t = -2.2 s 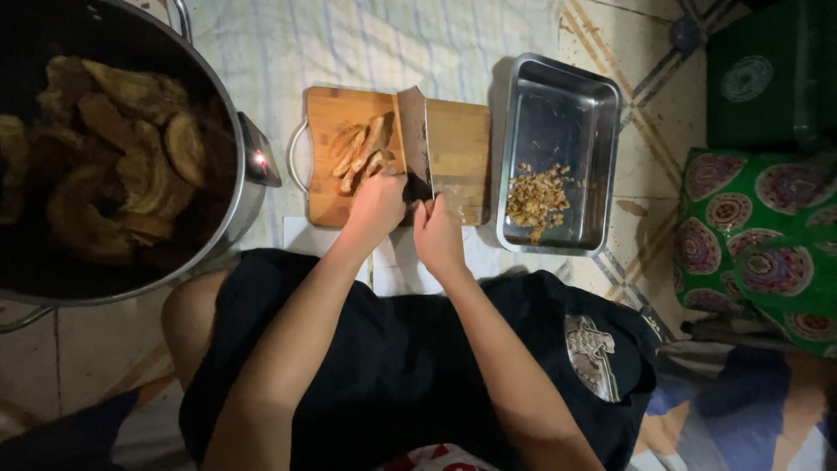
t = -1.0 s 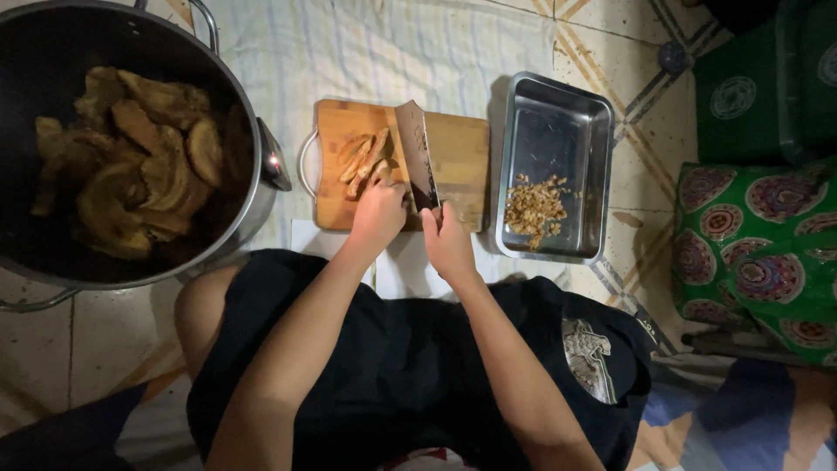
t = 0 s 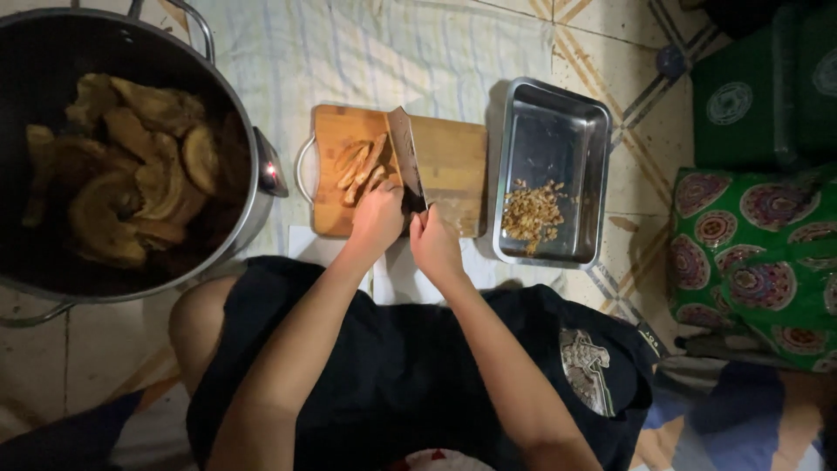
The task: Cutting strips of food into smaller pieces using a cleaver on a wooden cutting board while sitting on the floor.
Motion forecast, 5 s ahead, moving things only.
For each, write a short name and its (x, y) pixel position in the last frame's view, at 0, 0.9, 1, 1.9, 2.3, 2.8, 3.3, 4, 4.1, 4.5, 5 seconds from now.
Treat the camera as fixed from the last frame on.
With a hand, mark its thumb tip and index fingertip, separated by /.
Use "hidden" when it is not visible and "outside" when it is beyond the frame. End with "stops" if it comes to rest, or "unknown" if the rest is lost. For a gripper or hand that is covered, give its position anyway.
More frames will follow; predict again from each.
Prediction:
steel cleaver: (407, 162) (410, 162) (418, 163) (471, 173) (458, 177) (450, 184) (455, 190) (596, 202) (565, 198) (535, 196) (509, 199)
left hand: (401, 210)/(397, 205) (403, 211)/(398, 204) (406, 204)/(399, 203) (416, 206)/(419, 194) (415, 208)/(423, 191) (408, 216)/(418, 189) (422, 216)/(431, 194) (466, 184)/(466, 180) (406, 170)/(401, 166) (386, 183)/(370, 184) (402, 185)/(395, 175)
right hand: (416, 218)/(423, 227) (417, 217)/(426, 227) (427, 215)/(434, 231) (471, 222)/(471, 239) (461, 224)/(467, 244) (455, 228)/(452, 240) (461, 231)/(458, 241) (577, 250)/(578, 263) (559, 247)/(565, 244) (538, 250)/(541, 261) (519, 257)/(527, 257)

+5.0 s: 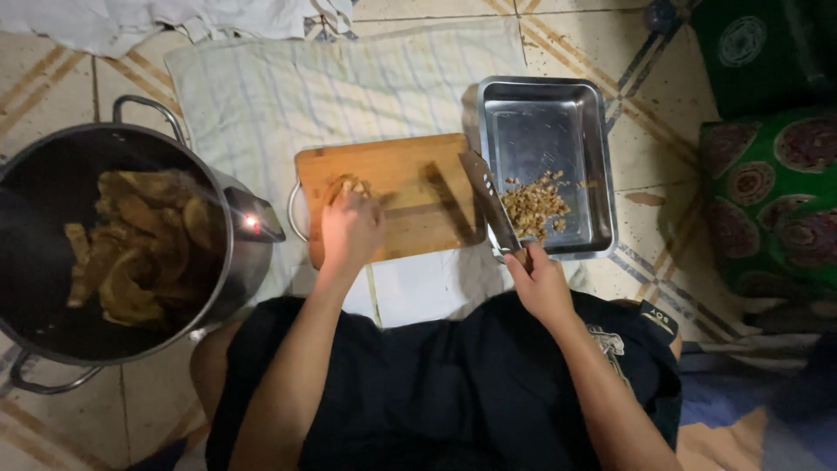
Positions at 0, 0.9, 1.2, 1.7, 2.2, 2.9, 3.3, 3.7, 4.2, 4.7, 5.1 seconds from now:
steel cleaver: (489, 203) (407, 202) (405, 206) (411, 195) (424, 176) (403, 195) (400, 162) (408, 188) (399, 198) (414, 169) (397, 191)
left hand: (382, 210)/(373, 202) (405, 239)/(403, 230) (404, 241)/(403, 230) (407, 236)/(406, 229) (407, 236)/(403, 227) (404, 235)/(401, 232) (400, 236)/(399, 233) (403, 235)/(399, 229) (401, 230)/(397, 234) (403, 236)/(401, 226) (403, 239)/(400, 231)
right hand: (510, 260)/(521, 259) (417, 256)/(428, 265) (415, 259)/(425, 268) (422, 248)/(431, 254) (426, 231)/(440, 232) (418, 249)/(425, 259) (411, 213)/(424, 220) (418, 240)/(430, 251) (411, 254)/(420, 261) (426, 221)/(434, 236) (413, 243)/(424, 254)

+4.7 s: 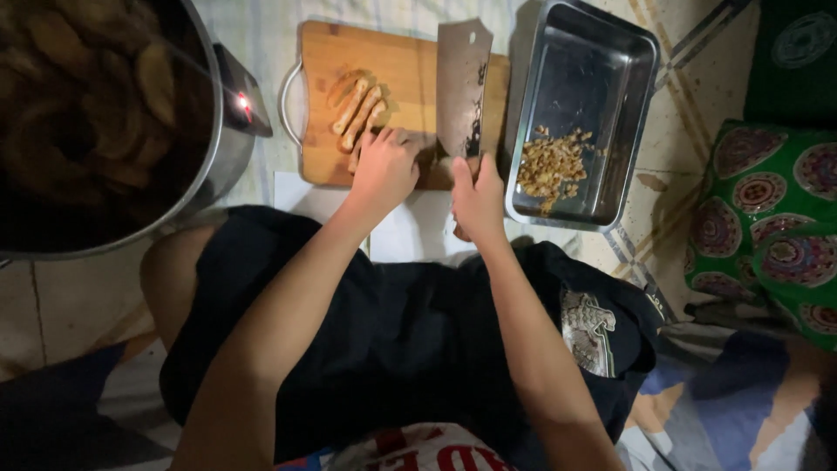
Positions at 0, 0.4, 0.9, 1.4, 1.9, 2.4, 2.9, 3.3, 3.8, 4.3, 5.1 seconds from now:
steel cleaver: (463, 92) (434, 114) (436, 113) (443, 109) (428, 128) (422, 126) (451, 100) (425, 121) (421, 109) (425, 114) (437, 104)
left hand: (416, 168)/(416, 155) (413, 170)/(411, 160) (415, 168)/(412, 164) (413, 166)/(409, 163) (411, 170)/(406, 164) (409, 169)/(403, 166) stops
right hand: (459, 160)/(463, 179) (438, 182)/(446, 196) (441, 182)/(446, 190) (445, 179)/(457, 193) (433, 196)/(443, 211) (431, 197)/(440, 206) (449, 168)/(461, 185) (432, 191)/(442, 202) (428, 177)/(439, 188) (432, 184)/(443, 196) (439, 176)/(449, 189)

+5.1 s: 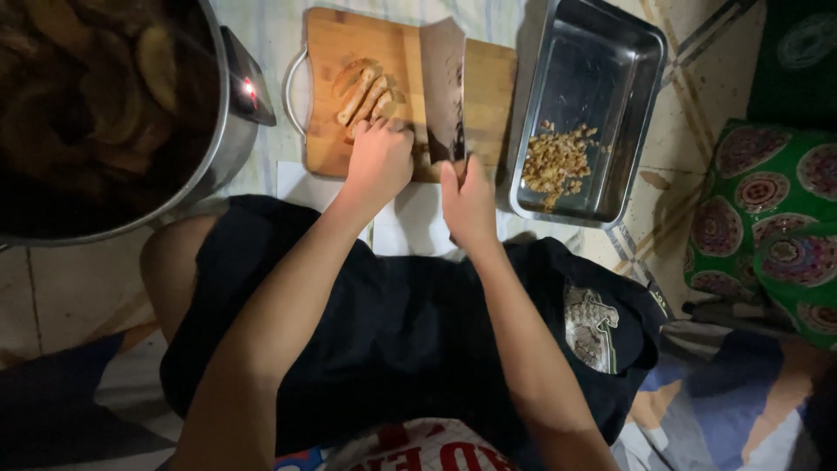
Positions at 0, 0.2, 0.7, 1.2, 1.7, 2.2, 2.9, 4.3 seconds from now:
steel cleaver: (445, 92) (430, 106) (428, 105) (432, 98) (425, 104) (445, 86) (438, 105) (438, 115)
right hand: (445, 165)/(454, 179) (437, 178)/(444, 192) (428, 176)/(439, 185) (435, 171)/(443, 181) (427, 175)/(437, 190) (444, 160)/(456, 175) (442, 176)/(452, 177) (440, 188)/(448, 202)

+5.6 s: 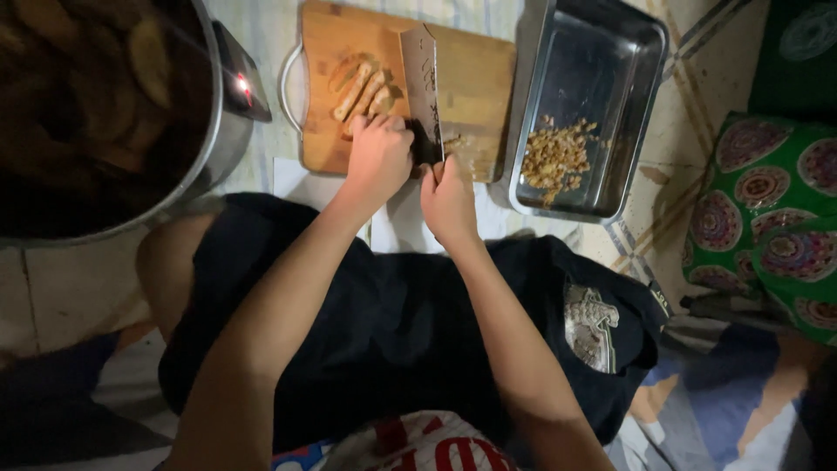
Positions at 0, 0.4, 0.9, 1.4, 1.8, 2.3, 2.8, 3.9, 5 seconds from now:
steel cleaver: (422, 97) (450, 84) (426, 103) (434, 107) (422, 108) (429, 70) (420, 97) (441, 95) (438, 84)
right hand: (430, 168)/(439, 182) (446, 158)/(455, 177) (434, 175)/(442, 191) (435, 178)/(442, 194) (431, 182)/(436, 196) (430, 139)/(441, 153) (428, 172)/(436, 184) (441, 169)/(451, 187) (441, 155)/(450, 164)

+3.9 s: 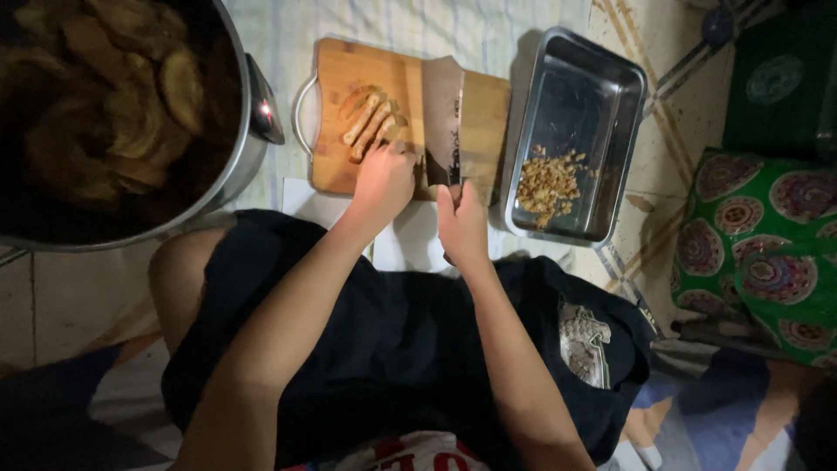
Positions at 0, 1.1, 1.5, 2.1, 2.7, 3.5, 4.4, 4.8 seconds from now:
steel cleaver: (443, 122) (441, 111) (433, 127) (426, 128) (424, 135) (450, 116) (432, 88) (460, 110)
right hand: (443, 188)/(451, 205) (443, 175)/(450, 185) (436, 193)/(445, 209) (431, 197)/(436, 212) (425, 201)/(431, 211) (449, 180)/(455, 197) (429, 149)/(440, 163) (454, 175)/(462, 194)

